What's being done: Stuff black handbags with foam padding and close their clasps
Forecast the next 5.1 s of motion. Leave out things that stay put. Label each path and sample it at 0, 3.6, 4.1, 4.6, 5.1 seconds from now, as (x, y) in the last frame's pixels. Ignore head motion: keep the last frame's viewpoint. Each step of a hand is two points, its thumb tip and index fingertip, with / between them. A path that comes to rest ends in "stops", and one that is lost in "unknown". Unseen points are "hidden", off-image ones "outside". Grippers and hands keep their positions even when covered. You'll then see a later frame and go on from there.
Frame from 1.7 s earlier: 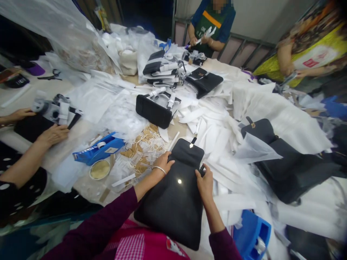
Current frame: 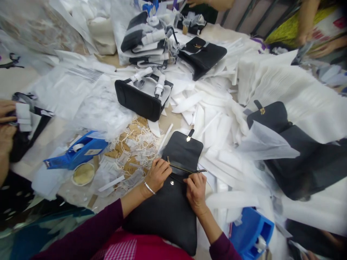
translucent white protective sheet: (267, 145) (175, 170) (176, 175) (174, 177) (171, 172)
left hand: (167, 172)/(170, 175) (151, 147)/(165, 149) (162, 166)/(170, 156) (160, 165)/(168, 156) (160, 156)/(164, 149)
right hand: (189, 181)/(185, 184) (193, 170)/(193, 156) (200, 172)/(204, 156) (173, 174)/(175, 162) (174, 174)/(179, 161)

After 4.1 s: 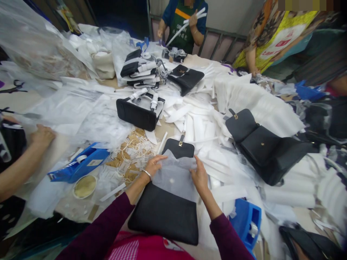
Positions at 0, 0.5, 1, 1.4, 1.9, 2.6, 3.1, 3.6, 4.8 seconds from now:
black flap handbag with gold clasp: (167, 196) (168, 194) (170, 189) (170, 194) (169, 195) (168, 195) (170, 186) (173, 183) (170, 194)
translucent white protective sheet: (175, 177) (172, 178) (168, 173) (172, 181) (174, 181) (174, 182) (172, 183) (174, 184) (177, 185)
left hand: (161, 167)/(167, 158) (160, 167)/(165, 158) (159, 158)/(162, 152) (171, 165)/(172, 162) (170, 166)/(169, 162) (171, 163)/(167, 161) (165, 159)/(162, 160) (170, 173)/(177, 164) (177, 187)/(178, 166)
right hand: (195, 169)/(196, 155) (171, 173)/(173, 163) (172, 173)/(175, 162) (172, 174)/(174, 163) (177, 170)/(182, 167) (182, 167)/(182, 168) (182, 167)/(180, 168) (181, 168)/(179, 169) (181, 165)/(177, 166)

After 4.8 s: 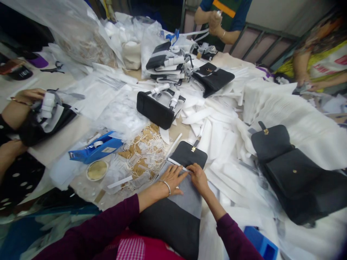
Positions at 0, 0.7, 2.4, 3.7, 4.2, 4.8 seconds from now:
black flap handbag with gold clasp: (175, 199) (174, 199) (169, 215) (171, 220) stops
translucent white protective sheet: (183, 191) (183, 193) (160, 185) stops
left hand: (184, 195)/(188, 173) (185, 190)/(183, 168) (180, 194)/(182, 180) (164, 211)/(168, 210) (165, 207)/(168, 209) (165, 207)/(165, 209)
right hand: (191, 172)/(187, 171) (183, 174)/(182, 171) (182, 199)/(179, 197) (173, 198)/(176, 194) (170, 203)/(175, 198) (168, 201)/(172, 196)

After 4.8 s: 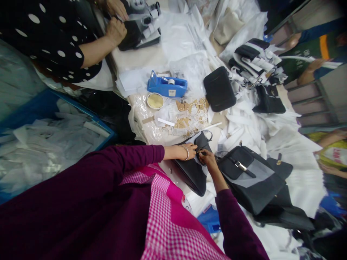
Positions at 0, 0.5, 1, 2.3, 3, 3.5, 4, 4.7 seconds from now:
black flap handbag with gold clasp: (192, 166) (193, 162) (194, 158) (196, 159) (196, 163) stops
left hand: (192, 156)/(191, 157) (191, 156)/(191, 158) (192, 146)/(197, 151) (198, 149)/(206, 151) (201, 150)/(202, 151) (197, 155)/(197, 157) (196, 157)/(196, 159) (194, 157)/(195, 159)

